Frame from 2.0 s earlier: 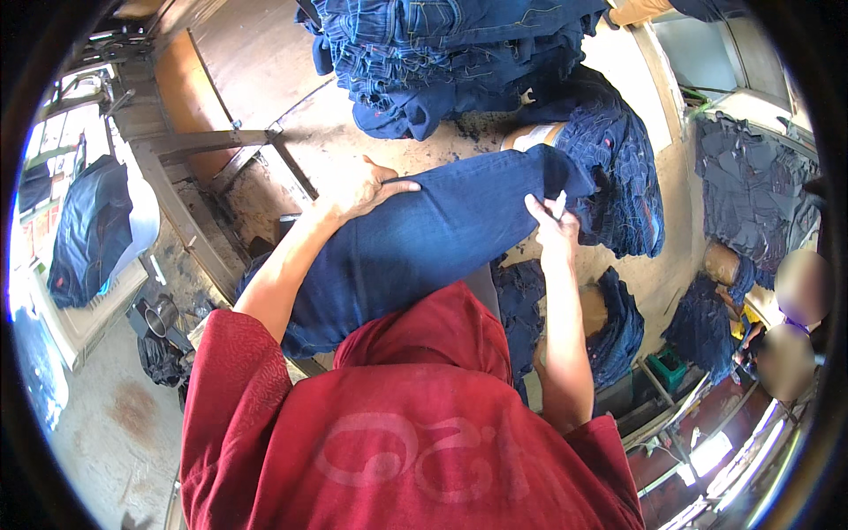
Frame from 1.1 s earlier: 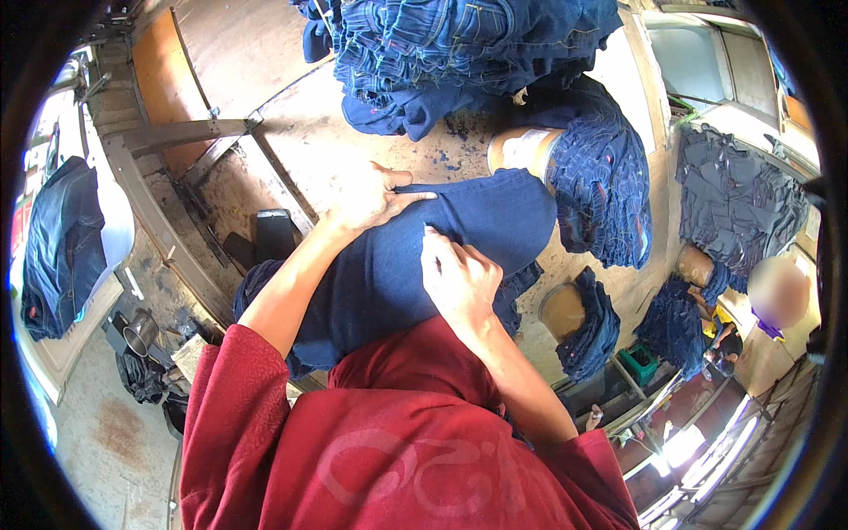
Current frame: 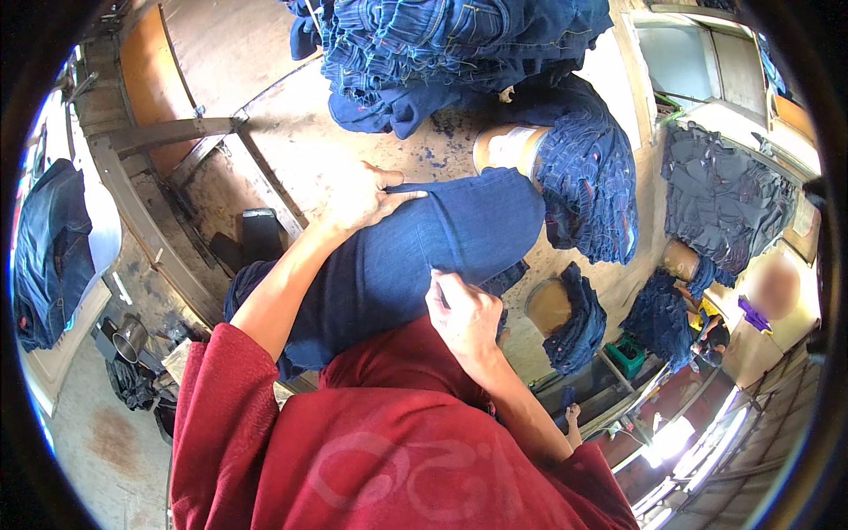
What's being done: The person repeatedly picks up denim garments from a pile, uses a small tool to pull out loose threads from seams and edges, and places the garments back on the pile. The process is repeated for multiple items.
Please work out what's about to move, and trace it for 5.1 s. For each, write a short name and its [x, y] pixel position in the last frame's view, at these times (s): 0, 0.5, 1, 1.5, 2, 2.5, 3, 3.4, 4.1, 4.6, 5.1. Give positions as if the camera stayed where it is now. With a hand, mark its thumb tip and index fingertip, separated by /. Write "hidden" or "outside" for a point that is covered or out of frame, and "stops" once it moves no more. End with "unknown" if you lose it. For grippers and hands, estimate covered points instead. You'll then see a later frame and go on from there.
dark blue jeans: [390, 262] [389, 264] [388, 265] [387, 266] [394, 258] [403, 235] [374, 271] [377, 261] [379, 264] [380, 257] [381, 254]
small metal thread tool: [436, 278] [437, 269] [438, 264] [437, 253] [538, 224] [554, 166] [393, 287] [350, 282] [360, 293] [360, 284] [358, 278]
left hand: [414, 200]/[382, 198] [416, 200]/[385, 198] [413, 196]/[374, 199] [415, 196]/[375, 196] [316, 306]/[313, 286] [387, 292]/[373, 249] [340, 262]/[321, 234] [332, 257]/[334, 234] stops
right hand: [434, 273]/[436, 267] [434, 265]/[436, 268] [436, 259]/[439, 264] [441, 256]/[444, 253] [530, 218]/[526, 230] [554, 156]/[555, 173] [402, 297]/[401, 288] [352, 290]/[349, 285] [360, 297]/[358, 288] [357, 290]/[358, 288] [356, 284]/[357, 281]

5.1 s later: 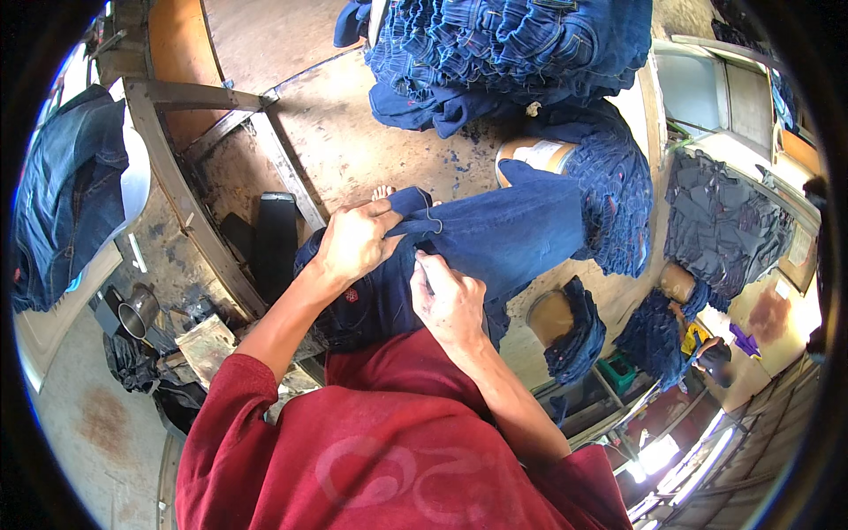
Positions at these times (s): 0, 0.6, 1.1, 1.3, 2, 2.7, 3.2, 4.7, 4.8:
small metal thread tool: [421, 262] [425, 273] [431, 265] [427, 262] [431, 277] [435, 277] [435, 271] [508, 277] [508, 282]
left hand: [395, 241]/[395, 218] [394, 239]/[396, 217] [396, 238]/[396, 218] [396, 237]/[395, 218] [401, 226]/[399, 212] [402, 225]/[396, 212] [403, 224]/[393, 219] [346, 315]/[304, 311] [337, 319]/[310, 318]
right hand: [419, 269]/[420, 266] [424, 276]/[425, 270] [426, 270]/[428, 265] [425, 269]/[427, 262] [428, 284]/[429, 275] [433, 283]/[434, 280] [432, 278]/[432, 271] [506, 287]/[505, 275] [507, 293]/[505, 283]

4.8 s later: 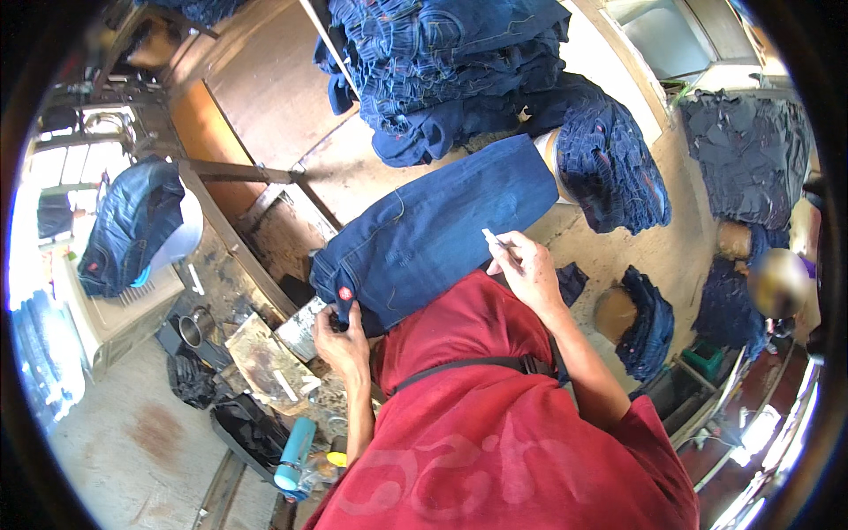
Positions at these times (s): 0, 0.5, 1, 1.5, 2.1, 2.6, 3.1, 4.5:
dark blue jeans: [431, 231] [431, 228] [429, 241] [426, 246] [427, 247] [427, 249] [420, 247] [409, 230]
small metal thread tool: [492, 238] [499, 255] [480, 278] [476, 290] [430, 331] [435, 325] [411, 305] [398, 292]
left hand: [354, 309]/[333, 311] [372, 304]/[381, 280] [382, 327]/[387, 290] [381, 336]/[386, 299] [383, 341]/[391, 322] [388, 339]/[394, 309] [384, 333]/[383, 305] [373, 333]/[368, 300]
right hand: [492, 248]/[491, 241] [500, 259]/[494, 250] [476, 284]/[475, 275] [474, 294]/[473, 286] [431, 333]/[443, 331] [441, 314]/[450, 316] [405, 315]/[418, 312] [406, 298]/[410, 287]

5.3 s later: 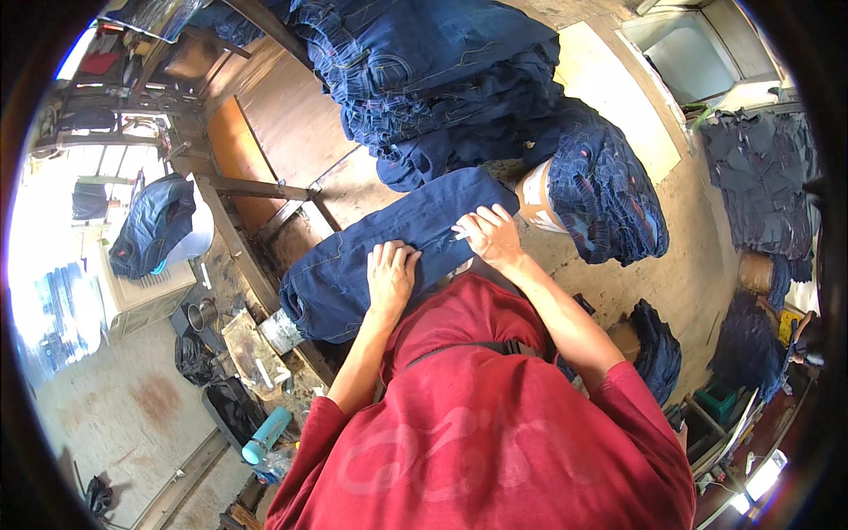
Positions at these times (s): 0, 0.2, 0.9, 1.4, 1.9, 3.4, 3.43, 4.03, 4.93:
small metal thread tool: [461, 232] [478, 221] [477, 241] [482, 249] [481, 253] [485, 261] [484, 262] [472, 271] [535, 225]
left hand: [417, 253]/[411, 250] [410, 254]/[404, 253] [460, 255]/[456, 249] [438, 263]/[442, 266] [432, 270]/[436, 275] [442, 272]/[446, 276] [441, 273]/[446, 279] [442, 299]/[437, 251] [288, 250]/[284, 266]
right hand: [462, 230]/[467, 224] [473, 220]/[478, 213] [472, 240]/[475, 235] [467, 247]/[481, 257] [466, 252]/[481, 261] [467, 262]/[481, 268] [467, 262]/[481, 268] [472, 267]/[479, 264] [515, 216]/[530, 233]

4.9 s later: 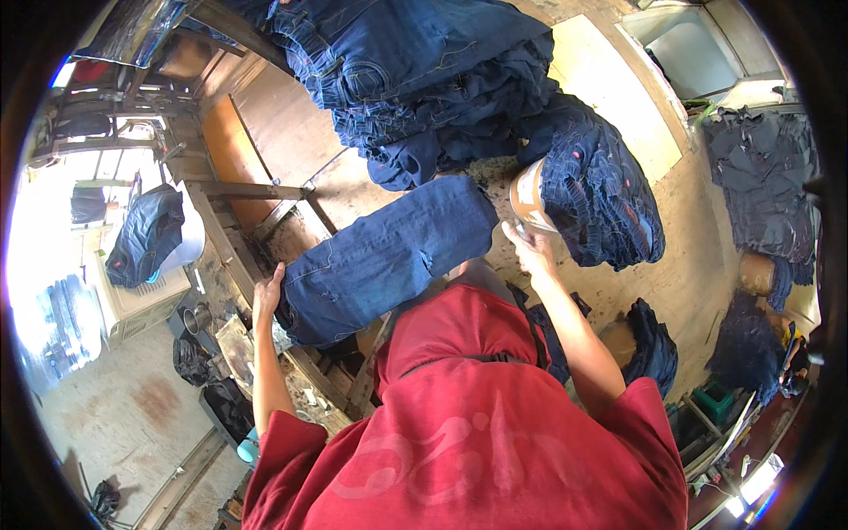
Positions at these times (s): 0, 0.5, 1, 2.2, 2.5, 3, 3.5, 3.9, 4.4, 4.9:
dark blue jeans: [384, 258] [415, 239] [439, 215] [361, 270] [374, 265] stops
small metal thread tool: [522, 231] [555, 171] [522, 267] [395, 285] [363, 282] [364, 278] [360, 267] [369, 273] stops
left hand: [275, 257]/[272, 272] [350, 317]/[303, 315] [459, 219]/[468, 216] [331, 226]/[309, 199] [379, 209]/[352, 223] [381, 201]/[362, 214] [381, 199]/[365, 214] [382, 202]/[370, 210] [382, 200]/[371, 208] [380, 198]/[365, 214]
right hand: [501, 222]/[516, 239] [539, 161]/[547, 178] [495, 260]/[509, 264] [391, 288]/[391, 271] [366, 289]/[358, 276] [366, 287]/[361, 278] [364, 272]/[360, 273] [373, 278]/[366, 273] [373, 280]/[370, 279] [375, 282]/[370, 279]

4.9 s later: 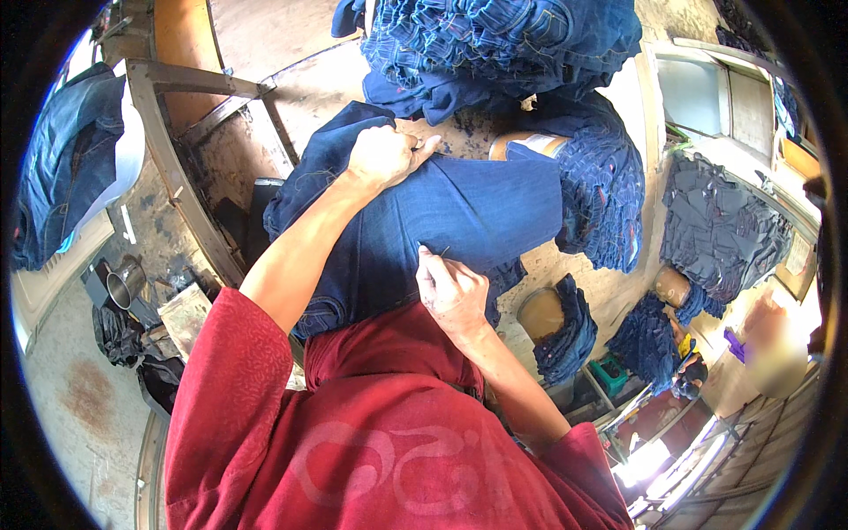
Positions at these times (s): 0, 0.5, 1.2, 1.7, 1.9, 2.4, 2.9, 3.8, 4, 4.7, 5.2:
dark blue jeans: [405, 223] [406, 223] [410, 232] [422, 237] [423, 240] [425, 245] [426, 243] [419, 243] [426, 251] [414, 221] [558, 199]
small metal thread tool: [425, 256] [426, 258] [432, 236] [483, 244] [482, 247] [477, 250] [479, 251] [496, 252] [478, 298] [574, 210] [687, 216]
left hand: [437, 145]/[404, 156] [435, 147]/[402, 157] [387, 265]/[379, 257] [452, 265]/[445, 252] [436, 263]/[437, 265] [416, 278]/[422, 286] [423, 279]/[425, 281] [428, 291]/[426, 253] [432, 305]/[426, 244] [275, 212]/[255, 227] [425, 197]/[419, 180]
right hand: [426, 260]/[424, 257] [428, 262]/[427, 263] [438, 234]/[448, 229] [468, 245]/[471, 242] [466, 251]/[468, 245] [461, 257]/[468, 249] [462, 260]/[468, 253] [491, 255]/[496, 251] [480, 298]/[482, 293] [561, 198]/[558, 197] [687, 190]/[686, 193]

